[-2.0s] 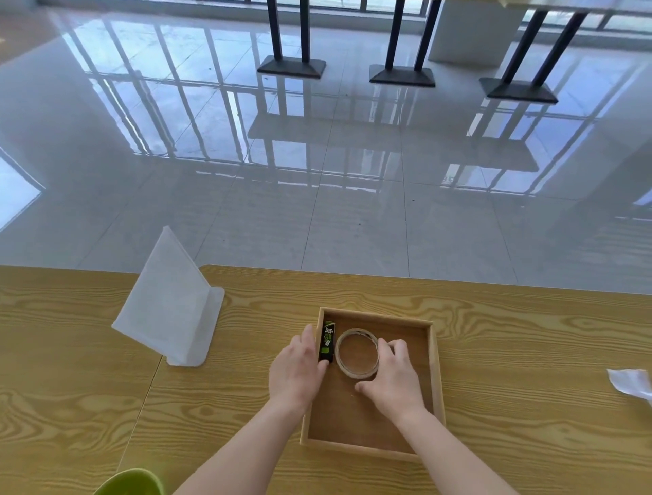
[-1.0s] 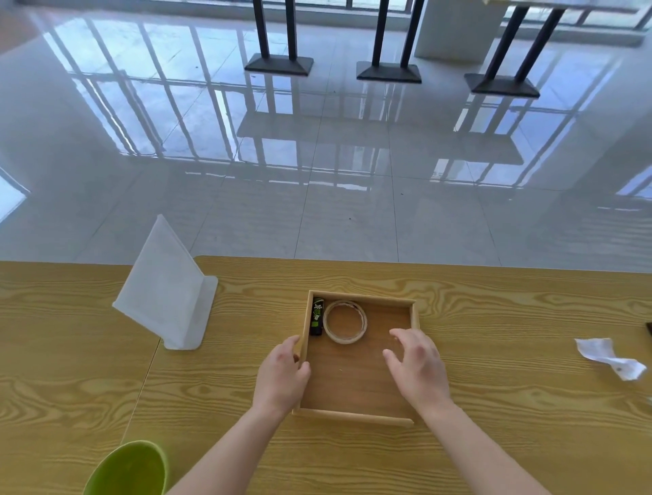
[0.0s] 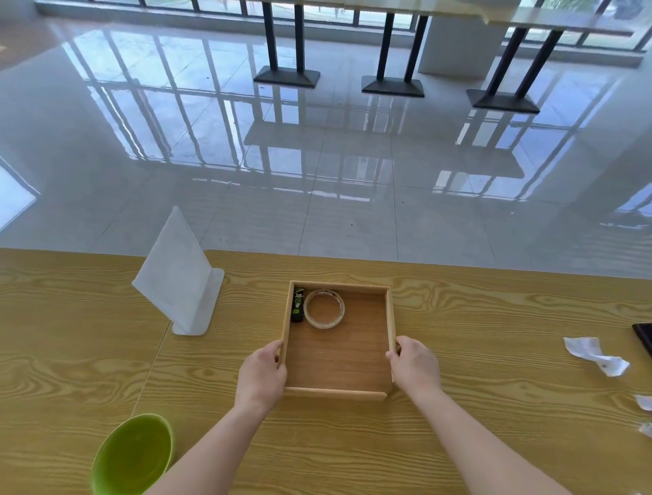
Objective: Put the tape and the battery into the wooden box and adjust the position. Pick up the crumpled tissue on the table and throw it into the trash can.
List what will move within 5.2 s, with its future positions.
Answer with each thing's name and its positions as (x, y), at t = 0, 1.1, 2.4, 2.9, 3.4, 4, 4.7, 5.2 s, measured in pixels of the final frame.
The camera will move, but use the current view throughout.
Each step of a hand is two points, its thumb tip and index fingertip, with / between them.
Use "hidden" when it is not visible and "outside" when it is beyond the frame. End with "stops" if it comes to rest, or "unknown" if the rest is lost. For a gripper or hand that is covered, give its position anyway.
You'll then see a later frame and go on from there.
roll of clear tape: (324, 308) (261, 291) (252, 289) stops
shallow wooden box: (338, 340) (280, 318) (270, 317) stops
black and green battery: (297, 304) (235, 289) (227, 287) stops
left hand: (281, 361)/(281, 336) (215, 342)/(215, 320) (199, 340)/(207, 319) (199, 343)/(205, 324) (222, 335)/(220, 311) (267, 334)/(264, 300) (373, 360)/(370, 307) (494, 461)/(509, 394)
right hand: (391, 348)/(395, 345) (325, 321)/(331, 313) (311, 323)/(322, 314) (308, 323)/(322, 314) (306, 321)/(322, 305) (330, 326)/(346, 301) (422, 362)/(439, 332) outside/(592, 468)

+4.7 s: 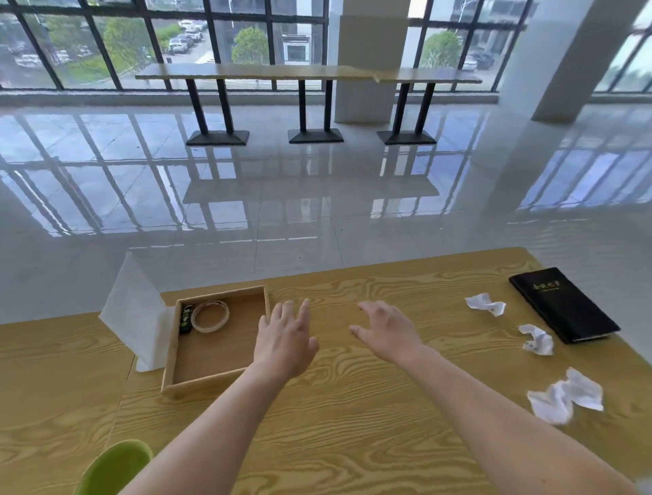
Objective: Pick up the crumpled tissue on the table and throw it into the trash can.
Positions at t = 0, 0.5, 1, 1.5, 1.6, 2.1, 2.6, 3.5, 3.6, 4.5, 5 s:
crumpled white tissue: (550, 404) (550, 404) (550, 404) (550, 404) (557, 405) (537, 407) (566, 418) outside outside outside outside
crumpled white tissue: (584, 390) (584, 390) (584, 390) (584, 390) (584, 389) (567, 397) (605, 421) outside outside outside outside
left hand: (314, 333)/(305, 294) (407, 376)/(407, 326) (530, 414)/(529, 373) (588, 422)/(578, 393) (588, 421)/(581, 385) (558, 404)/(551, 396) (610, 423)/(599, 421) outside outside outside outside
right hand: (350, 325)/(361, 303) (457, 383)/(471, 364) (588, 430)/(595, 414) (611, 413)/(609, 398) (606, 402)/(601, 387) (589, 401)/(584, 391) (647, 417)/(641, 423) outside outside outside outside

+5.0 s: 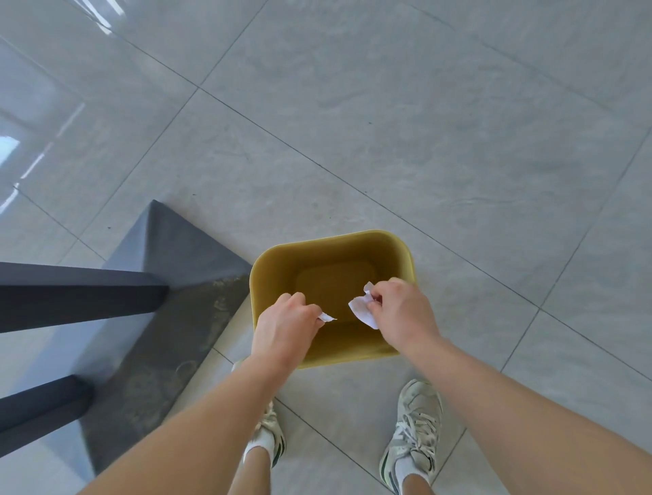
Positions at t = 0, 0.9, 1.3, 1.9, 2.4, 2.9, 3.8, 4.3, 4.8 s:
crumpled white tissue: (326, 317) (318, 290) stops
crumpled white tissue: (364, 308) (349, 311) stops
left hand: (321, 312)/(323, 309) (316, 313)/(307, 279) (325, 332)/(293, 249) unknown
right hand: (375, 294)/(372, 297) (369, 295)/(375, 273) (414, 313)/(422, 264) unknown

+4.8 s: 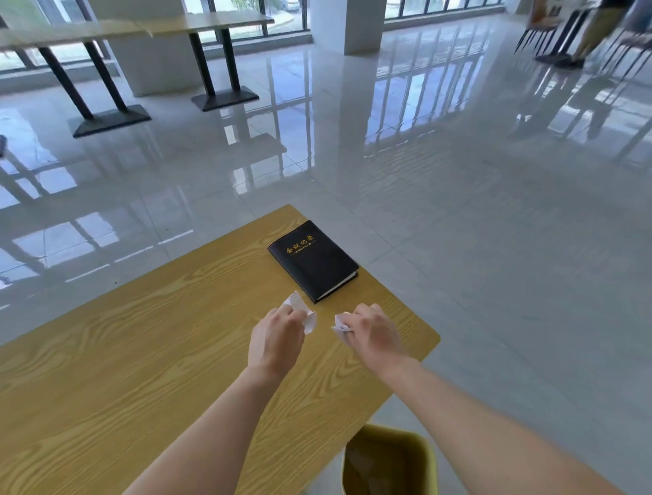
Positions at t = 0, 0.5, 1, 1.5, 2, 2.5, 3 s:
crumpled white tissue: (302, 311) (374, 346) (423, 400) (440, 460) (392, 462) (381, 470) (383, 473)
crumpled white tissue: (342, 326) (420, 366) (456, 420) (476, 470) (434, 479) (411, 479) (415, 473)
left hand: (293, 325)/(300, 323) (372, 362)/(378, 355) (416, 415)/(424, 409) (443, 469)/(445, 459) (389, 470)/(391, 473) (378, 473)/(382, 473) (378, 478)/(379, 474)
right hand: (338, 323)/(342, 326) (417, 364)/(418, 363) (461, 421)/(459, 420) (473, 460)/(482, 475) (434, 478)/(446, 493) (412, 473)/(416, 481) (413, 476)/(413, 467)

